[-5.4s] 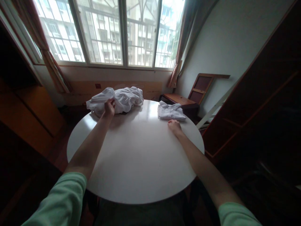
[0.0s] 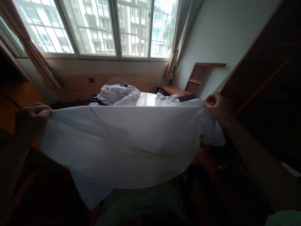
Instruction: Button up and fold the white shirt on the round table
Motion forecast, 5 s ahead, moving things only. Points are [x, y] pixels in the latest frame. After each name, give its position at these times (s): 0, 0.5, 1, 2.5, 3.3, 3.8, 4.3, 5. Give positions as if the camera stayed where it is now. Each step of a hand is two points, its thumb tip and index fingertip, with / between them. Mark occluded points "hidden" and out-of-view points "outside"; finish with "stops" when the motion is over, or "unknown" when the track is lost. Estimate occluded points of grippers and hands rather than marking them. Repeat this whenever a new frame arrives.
white button-up shirt: [134, 139] [140, 153] [140, 153] [139, 150] [135, 149] [138, 146] [139, 146] [139, 148]
right hand: [204, 103]/[207, 102] [178, 127]/[176, 126] [174, 124]/[177, 123] [155, 115]/[154, 103] [162, 112]/[160, 112] [174, 98]/[179, 97] [178, 92]/[180, 96] [181, 98]/[180, 99]

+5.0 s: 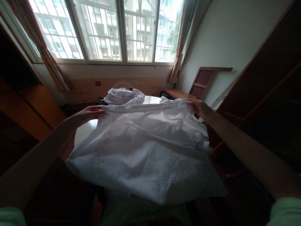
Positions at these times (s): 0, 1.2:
white button-up shirt: [143, 151] [143, 157]
left hand: [105, 113]/[108, 110] [89, 137]/[94, 142]
right hand: [186, 102]/[185, 103] [193, 149]/[191, 150]

